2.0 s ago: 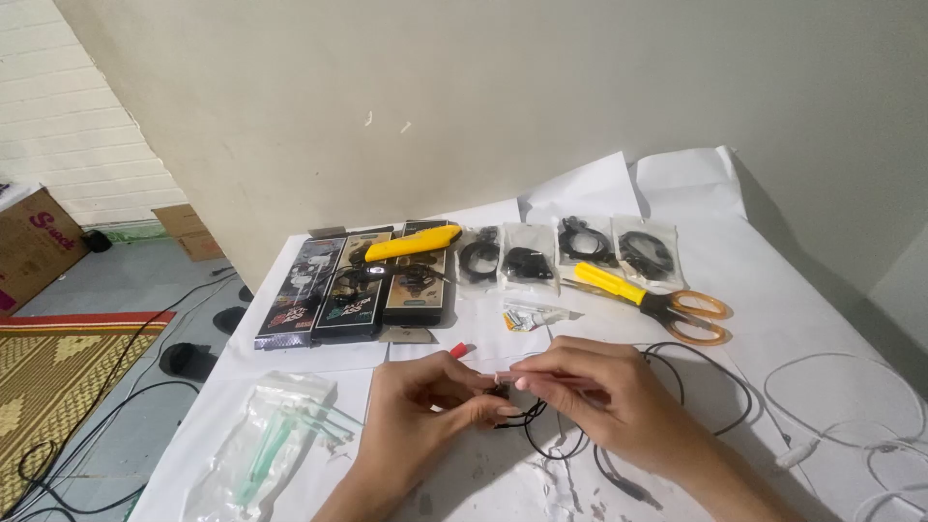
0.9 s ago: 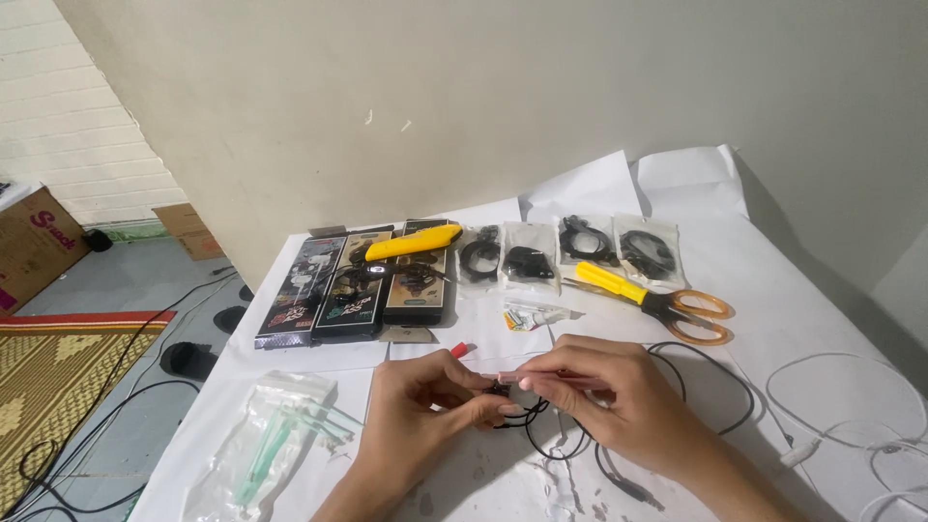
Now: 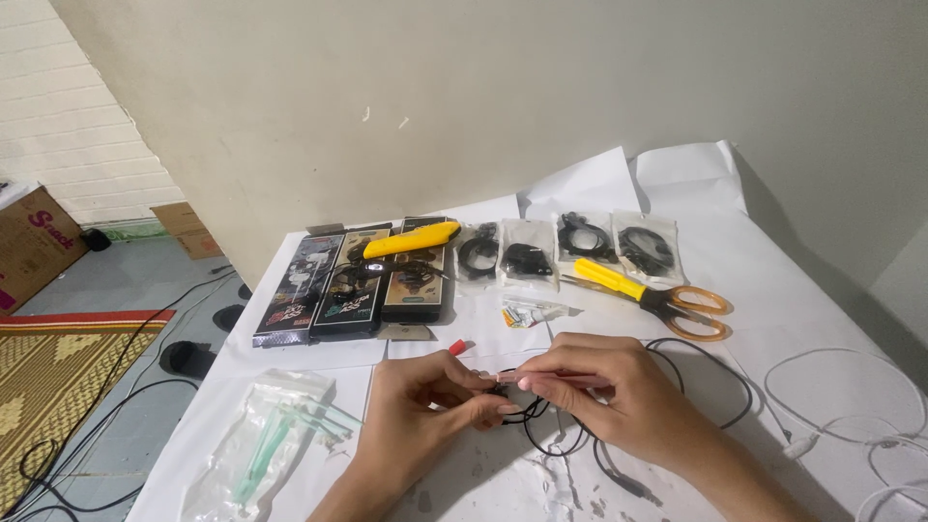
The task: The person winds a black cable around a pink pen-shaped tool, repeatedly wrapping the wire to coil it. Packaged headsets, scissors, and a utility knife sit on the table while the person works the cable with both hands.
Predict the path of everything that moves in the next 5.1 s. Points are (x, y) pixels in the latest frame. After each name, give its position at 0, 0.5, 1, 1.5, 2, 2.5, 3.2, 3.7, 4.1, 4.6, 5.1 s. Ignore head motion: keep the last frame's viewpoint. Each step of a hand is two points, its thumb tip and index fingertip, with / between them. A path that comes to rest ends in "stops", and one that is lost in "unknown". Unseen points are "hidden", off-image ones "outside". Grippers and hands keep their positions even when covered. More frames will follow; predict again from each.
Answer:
left hand: (507, 409)/(488, 397) (506, 409)/(494, 380) (505, 420)/(518, 398) (513, 423)/(519, 387) (502, 394)/(503, 374) (510, 430)/(520, 384) (506, 400)/(532, 375) (508, 409)/(512, 390) stops
right hand: (530, 391)/(519, 383) (545, 397)/(534, 373) (524, 416)/(529, 403) (528, 408)/(534, 389) (546, 383)/(549, 367) (538, 408)/(542, 390) (537, 409)/(546, 391) (533, 431)/(542, 400) (532, 421)/(547, 396) stops

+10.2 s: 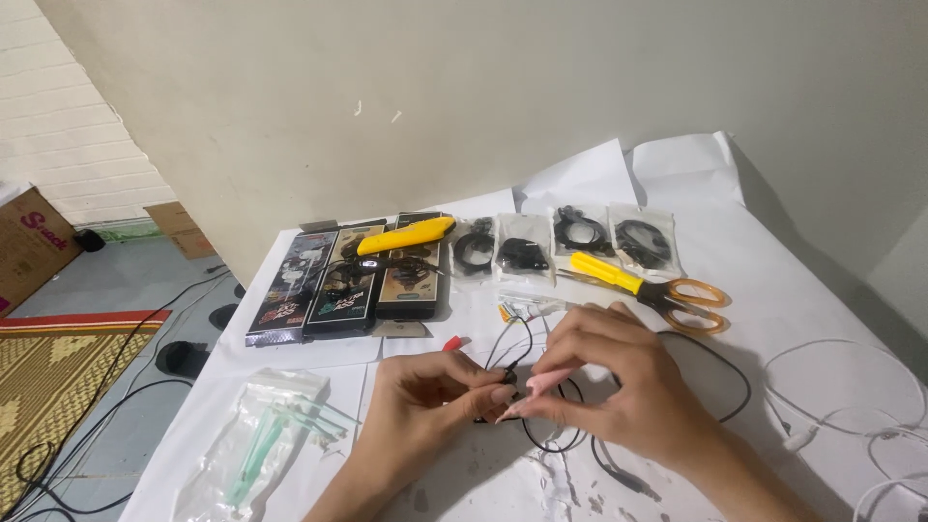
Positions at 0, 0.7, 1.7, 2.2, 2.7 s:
pink pen-shaped tool: (545, 381) (547, 380) (542, 385) (543, 386) (597, 324)
black wired earphones: (544, 422) (544, 424) (542, 426) (541, 424) (550, 395)
left hand: (501, 399)/(500, 391) (500, 399)/(500, 387) (505, 396)/(509, 382) (505, 394)/(508, 384) (455, 341)/(479, 323)
right hand: (521, 417)/(540, 392) (524, 414)/(541, 388) (520, 421)/(538, 397) (516, 421)/(535, 394) (565, 348)/(579, 333)

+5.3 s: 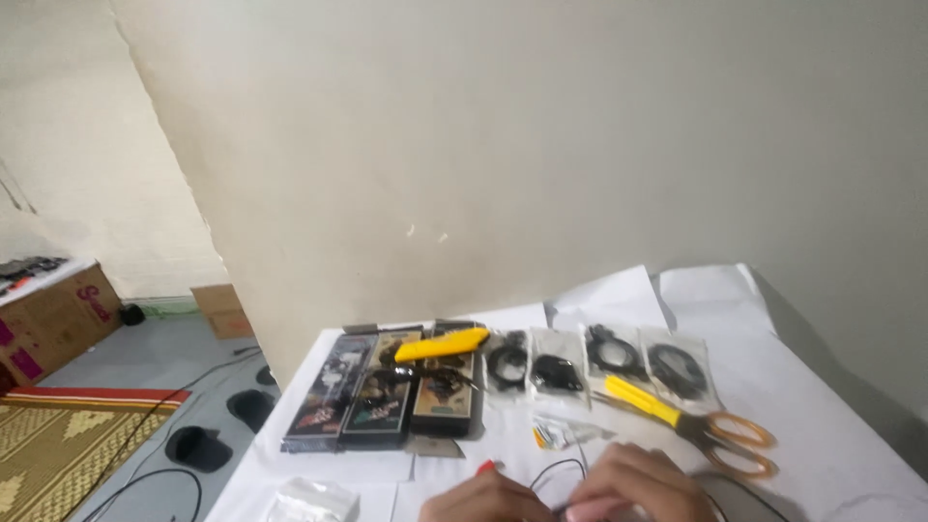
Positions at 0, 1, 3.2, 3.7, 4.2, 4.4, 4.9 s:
pink pen-shaped tool: (592, 509) (599, 506) (609, 498) (608, 501) (607, 503) (595, 501) (595, 501)
black wired earphones: (555, 479) (563, 485) (563, 469) (562, 460) (560, 472) stops
right hand: (570, 513)/outside outside/(596, 517) (573, 491)/(591, 510) (583, 481)/(591, 489) (576, 501)/(589, 517) outside/(586, 510) outside/(586, 506)

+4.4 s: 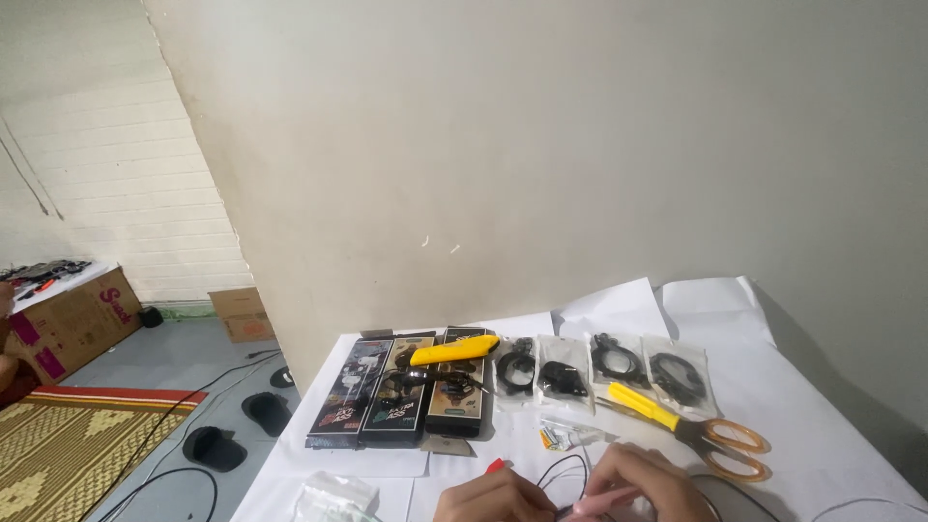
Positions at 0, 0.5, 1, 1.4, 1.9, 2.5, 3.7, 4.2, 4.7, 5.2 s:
pink pen-shaped tool: (599, 502) (599, 501) (597, 505) (594, 512) (595, 515) (592, 511) stops
black wired earphones: (564, 476) (563, 475) (564, 478) (565, 482) (566, 486) (562, 480) (559, 482) (558, 477) (563, 491) (564, 502)
left hand: (555, 512)/outside outside outside outside outside outside outside (559, 511)/(542, 519) outside/(549, 511) outside/(548, 513)

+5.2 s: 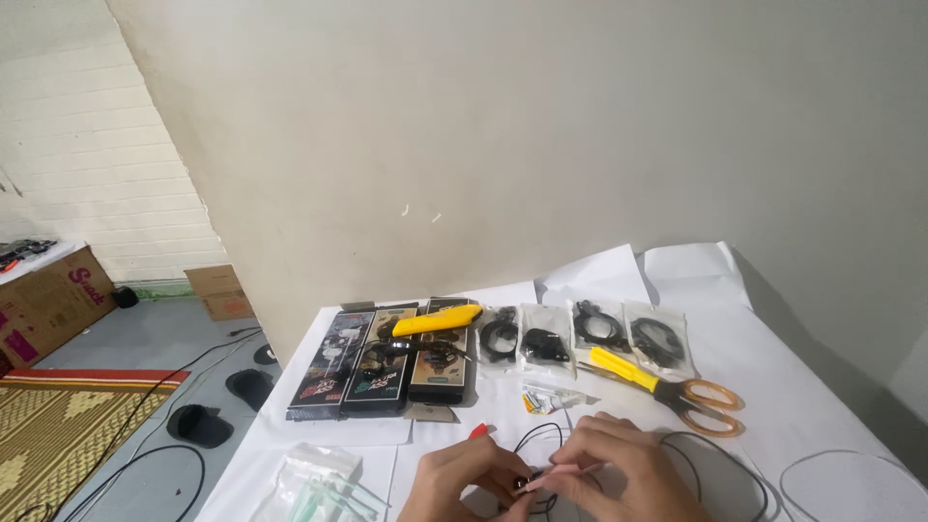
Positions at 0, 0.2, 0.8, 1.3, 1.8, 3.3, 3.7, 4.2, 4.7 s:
pink pen-shaped tool: (564, 471) (562, 472) (563, 466) (558, 460) (556, 457) (561, 446) (559, 450) stops
black wired earphones: (542, 467) (540, 471) (545, 482) (553, 488) stops
left hand: (537, 501)/(526, 478) (534, 502)/(525, 478) (533, 496)/(516, 471) (528, 493)/(514, 460) (525, 486)/(518, 455) (529, 489)/(527, 464) (519, 488)/(522, 461) (521, 493)/(518, 468) (526, 485)/(523, 464)
right hand: (545, 488)/(555, 482) (545, 487)/(555, 482) (558, 476)/(551, 473) (564, 456)/(554, 442) (568, 455)/(554, 460) (572, 465)/(567, 431) stops

